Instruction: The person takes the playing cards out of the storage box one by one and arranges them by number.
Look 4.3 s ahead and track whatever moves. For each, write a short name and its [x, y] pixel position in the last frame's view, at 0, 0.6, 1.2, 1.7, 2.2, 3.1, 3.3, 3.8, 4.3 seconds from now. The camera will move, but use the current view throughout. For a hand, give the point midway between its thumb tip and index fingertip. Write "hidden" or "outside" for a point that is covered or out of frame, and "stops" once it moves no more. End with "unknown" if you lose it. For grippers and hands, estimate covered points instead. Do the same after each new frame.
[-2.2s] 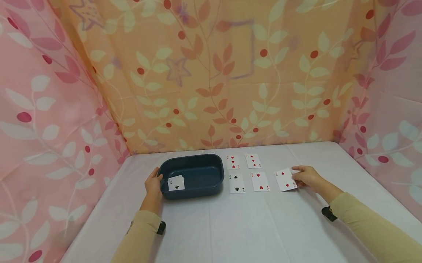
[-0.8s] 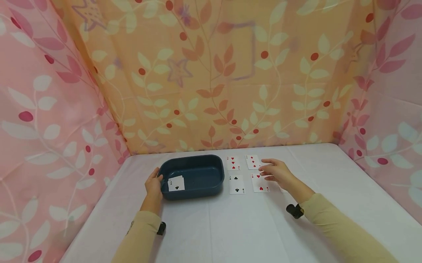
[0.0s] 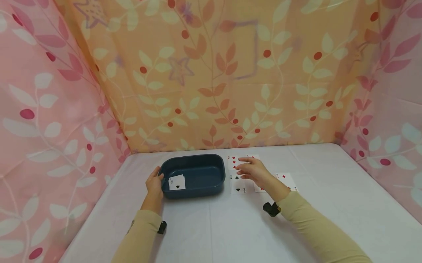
ace of clubs playing card: [177, 183] [177, 183] [177, 183] [177, 183] [177, 183] [178, 184] [179, 184] [180, 182] [187, 176]
right hand: [238, 162] [223, 165] [213, 167] [201, 168] [189, 174] [181, 185] [183, 186] [182, 181] [189, 170]

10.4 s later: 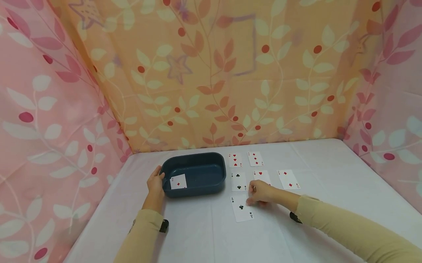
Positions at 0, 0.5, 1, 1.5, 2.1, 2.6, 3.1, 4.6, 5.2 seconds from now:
ace of diamonds playing card: [178, 183] [178, 183] [178, 183] [178, 183] [180, 184] [182, 182] [181, 179] [208, 171] [218, 174]
right hand: [248, 200] [222, 173] [197, 168] [183, 177] [184, 184] [185, 180] [183, 174] [211, 164] [221, 167]

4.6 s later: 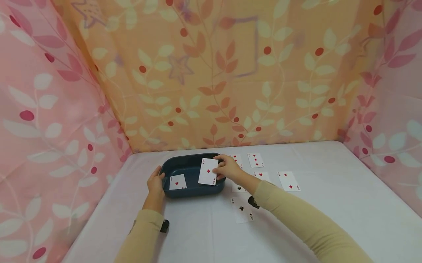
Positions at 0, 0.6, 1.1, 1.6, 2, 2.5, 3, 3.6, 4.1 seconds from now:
ace of diamonds playing card: [208, 172] [218, 175] [228, 176] [239, 179] [245, 182] [254, 185] [263, 193] [269, 203] [268, 208]
right hand: [211, 165] [221, 168] [232, 170] [241, 172] [247, 175] [255, 179] [264, 187] [269, 197] [270, 198]

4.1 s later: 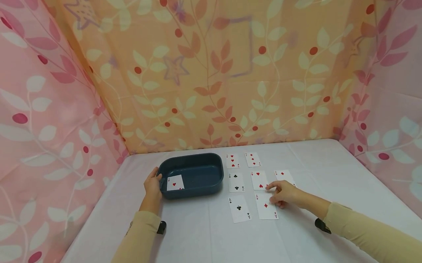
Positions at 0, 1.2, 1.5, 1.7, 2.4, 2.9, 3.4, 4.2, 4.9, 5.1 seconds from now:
right hand: [267, 197] [226, 175] [218, 173] [214, 172] [198, 170] [183, 174] [177, 182] [180, 186] stops

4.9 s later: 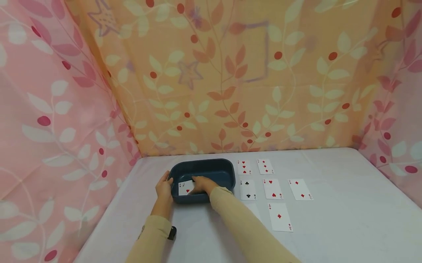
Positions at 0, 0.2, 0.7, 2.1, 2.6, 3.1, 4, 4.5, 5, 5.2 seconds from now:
ace of hearts playing card: [187, 188] [187, 189] [189, 188] [214, 176] [224, 177] [233, 179] [252, 183] [266, 187] [277, 194] [283, 196]
right hand: [189, 187] [191, 190] [191, 188] [217, 167] [228, 168] [237, 169] [257, 174] [271, 179] [282, 185] [287, 188]

